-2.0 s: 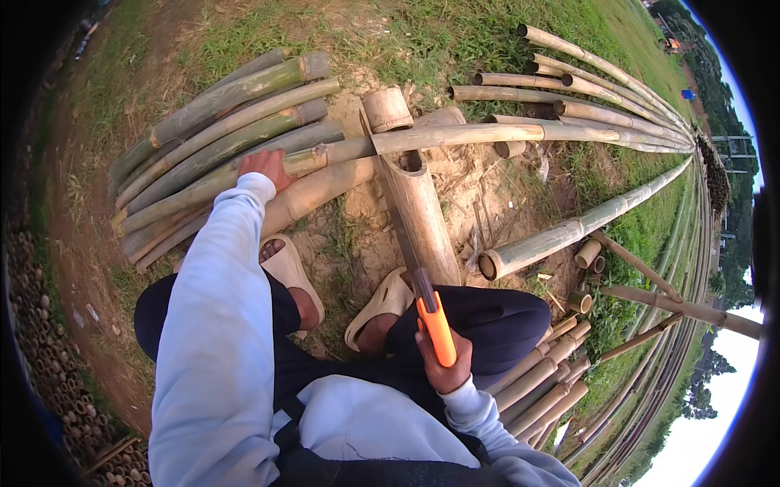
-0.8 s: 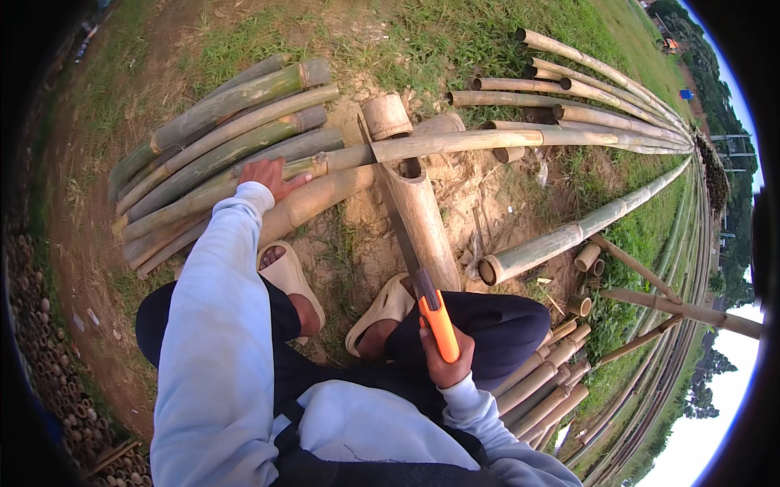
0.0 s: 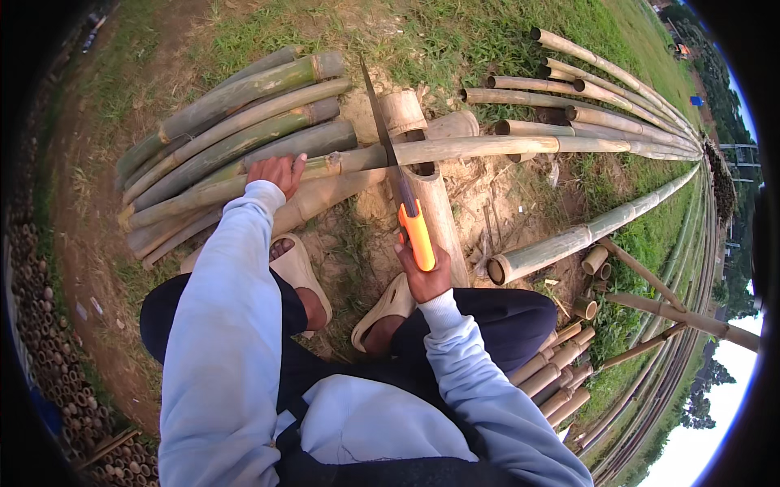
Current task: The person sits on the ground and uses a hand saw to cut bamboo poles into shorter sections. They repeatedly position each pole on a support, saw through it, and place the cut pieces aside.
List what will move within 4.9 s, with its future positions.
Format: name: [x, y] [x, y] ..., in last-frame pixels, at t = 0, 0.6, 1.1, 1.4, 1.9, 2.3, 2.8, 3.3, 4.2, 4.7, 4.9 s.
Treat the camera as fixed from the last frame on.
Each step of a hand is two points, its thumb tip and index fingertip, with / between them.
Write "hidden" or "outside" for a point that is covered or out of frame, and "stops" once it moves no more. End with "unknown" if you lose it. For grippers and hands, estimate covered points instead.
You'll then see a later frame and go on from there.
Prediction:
hand saw with orange handle: [399, 177] [422, 245] [410, 215] [417, 232] [422, 229] [431, 258] [455, 245] [436, 226] [412, 194] [419, 214] [410, 204]
short greenish bamboo section: [244, 184] [246, 177] [243, 169] [242, 168] [238, 168] [239, 168] [243, 176] [258, 190] [220, 156] [214, 159] [194, 158]
left hand: [305, 156]/[289, 167] [305, 151]/[290, 164] [302, 139]/[289, 152] [300, 142]/[286, 153] [298, 149]/[285, 160] [298, 141]/[284, 154] [306, 160]/[289, 154] [307, 190]/[296, 164] [290, 149]/[298, 138] [290, 149]/[297, 139] [262, 147]/[270, 135]
right hand: [399, 241]/[404, 243] [426, 319]/[430, 313] [414, 292]/[420, 289] [426, 307]/[431, 308] [432, 314]/[436, 310] [443, 346]/[449, 339] [463, 347]/[467, 330] [446, 308]/[449, 294] [423, 258]/[428, 252] [427, 281]/[433, 282] [418, 269]/[425, 271]

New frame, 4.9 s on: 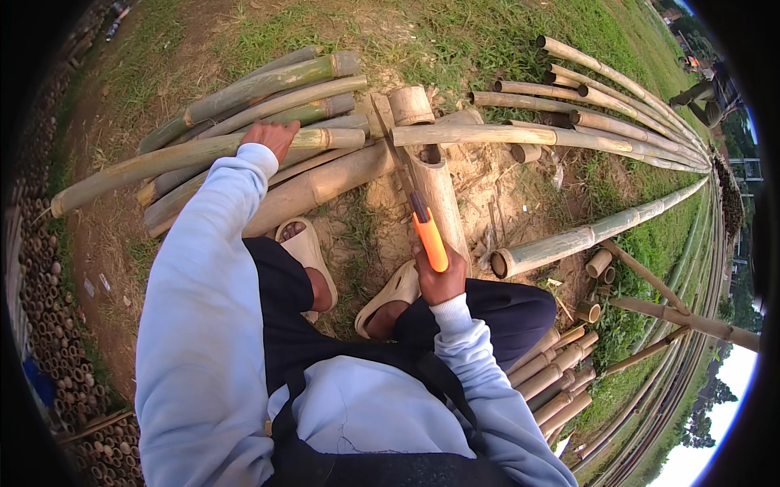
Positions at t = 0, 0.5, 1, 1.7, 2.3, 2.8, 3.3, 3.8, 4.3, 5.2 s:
hand saw with orange handle: [412, 192] [447, 203] [580, 196] [604, 240] [613, 231] [565, 181] [555, 179] [550, 178] [542, 176] [489, 172]
long bamboo pole: [556, 136] [556, 136] [571, 133] [581, 141] [519, 121] [501, 133] stops
short greenish bamboo section: [213, 149] [221, 133] [245, 142] stops
thin bamboo measuring stick: [299, 168] [299, 168] [299, 168] [299, 168] [299, 168] [224, 204] [238, 206] [223, 224] [209, 232] [207, 182]
left hand: [278, 141]/[285, 130] [274, 125]/[283, 96] [437, 142]/[436, 116] [456, 147]/[458, 124] [197, 177]/[197, 145] [244, 207]/[230, 198] [285, 191]/[264, 179] [266, 204]/[259, 195] [241, 228]/[226, 214] [247, 175]/[231, 162]
right hand: [418, 253]/[426, 256] [451, 301]/[458, 284] [543, 288]/[541, 285] [555, 339]/[545, 336] [568, 328]/[555, 337] [550, 299]/[540, 303] [546, 294]/[537, 297] [542, 297]/[539, 294] [536, 286]/[555, 259] [496, 275]/[497, 277]

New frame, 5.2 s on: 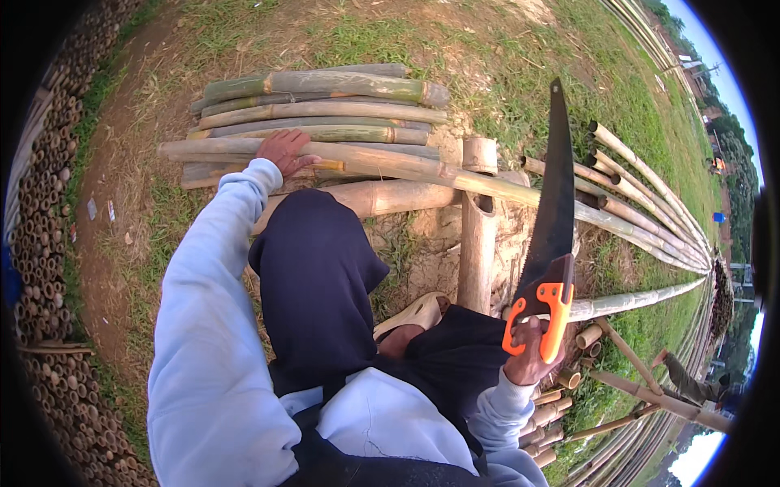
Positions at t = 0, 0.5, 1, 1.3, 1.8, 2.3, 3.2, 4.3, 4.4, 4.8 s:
hand saw with orange handle: [551, 237] [476, 229] [472, 234] [469, 231] [469, 233] [477, 234] [464, 229] [474, 182] [465, 212] [474, 182]
thin bamboo measuring stick: [305, 150] [324, 148] [334, 152] [363, 152] [377, 152] [358, 152] [339, 153] [343, 152] [337, 154] [343, 152]
left hand: [320, 160]/[305, 141] [329, 160]/[315, 138] [377, 185]/[383, 140] [366, 183]/[384, 140] [365, 184]/[387, 139] [384, 181]/[384, 154] [400, 186]/[394, 169] [404, 185]/[395, 168] [401, 184]/[392, 169] [405, 186]/[399, 167]
right hand: [533, 321]/[533, 323] [465, 292]/[467, 299] [457, 295]/[459, 289] [449, 296]/[452, 292] [447, 296]/[452, 293] [453, 300]/[458, 298] [448, 291]/[449, 289] [450, 249]/[450, 256] [443, 280]/[444, 283] [452, 248]/[452, 257]

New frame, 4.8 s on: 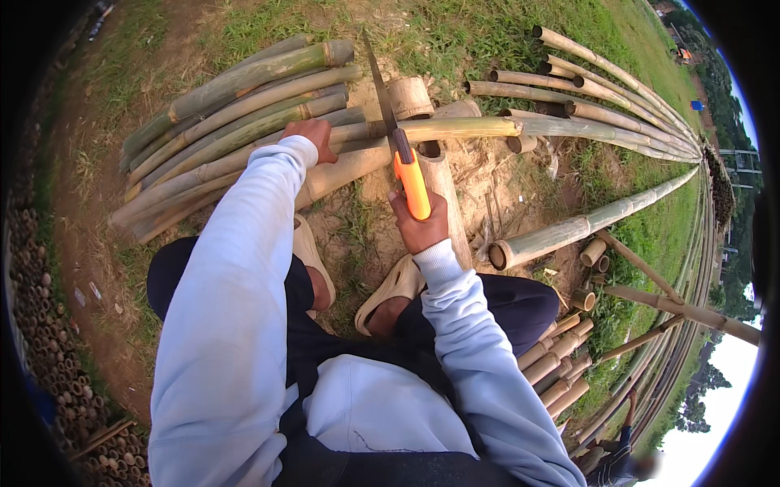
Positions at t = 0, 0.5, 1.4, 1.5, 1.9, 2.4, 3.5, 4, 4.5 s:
hand saw with orange handle: [394, 130] [395, 133] [405, 182] [398, 139] [401, 179] [396, 157] [402, 179] [401, 173] [419, 249]
thin bamboo measuring stick: [247, 158] [250, 155] [253, 154] [256, 153] [248, 158] [249, 161] [239, 199] [259, 210] [259, 210]
left hand: [330, 160]/[319, 143] [330, 155]/[317, 139] [328, 158]/[317, 140] [330, 156]/[319, 136] [328, 160]/[317, 144] [353, 138]/[313, 148] [339, 165]/[322, 142] [351, 164]/[345, 136] [340, 158]/[333, 140]
right hand: [395, 210]/[399, 220] [390, 207]/[398, 218] [409, 259]/[414, 264] [397, 220]/[405, 231] [409, 255]/[412, 258] [394, 238]/[400, 245] [401, 254]/[406, 256] [400, 252]/[406, 254] [425, 332]/[427, 326]

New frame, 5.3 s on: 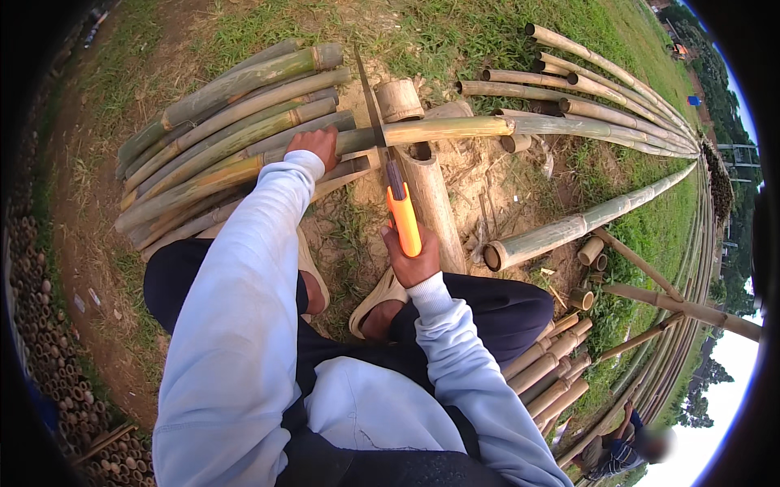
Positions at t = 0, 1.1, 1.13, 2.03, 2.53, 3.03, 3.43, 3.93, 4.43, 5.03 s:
hand saw with orange handle: [388, 158] [387, 173] [383, 172] [386, 180] [401, 228] [392, 205] [388, 163] [390, 183] [392, 202] [386, 168]
thin bamboo measuring stick: [244, 203] [239, 220] [236, 221] [294, 235] stops
left hand: [332, 154]/[325, 134] [346, 190]/[329, 193] [346, 191]/[327, 196] [340, 162]/[329, 128] [328, 155]/[322, 140] [328, 153]/[324, 141] [334, 153]/[328, 138] [331, 156]/[327, 146] [334, 157]/[326, 143] [337, 158]/[334, 131]
right hand: [388, 238]/[395, 244] [388, 248]/[394, 246] [389, 247]/[395, 245] [390, 254]/[398, 255] [407, 309]/[410, 300] [402, 290]/[406, 284] [390, 234]/[398, 241] [394, 265]/[401, 267] [396, 281]/[402, 276] [382, 251]/[400, 245]

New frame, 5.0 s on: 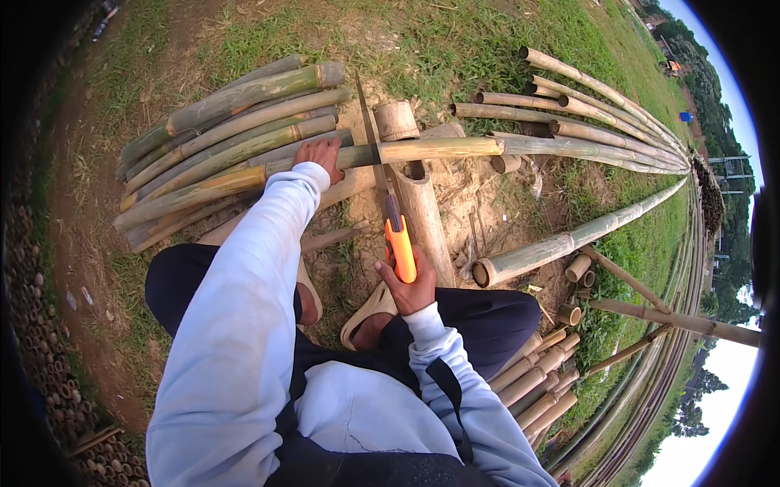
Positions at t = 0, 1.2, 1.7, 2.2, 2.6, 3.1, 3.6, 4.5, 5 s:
long bamboo pole: [495, 146] [481, 171] stops
left hand: [337, 173]/[336, 146] [413, 234]/[385, 230] [410, 231]/[384, 227] [407, 229]/[385, 230] [407, 228]/[386, 229] [407, 228]/[386, 228] [408, 228]/[389, 228] stops

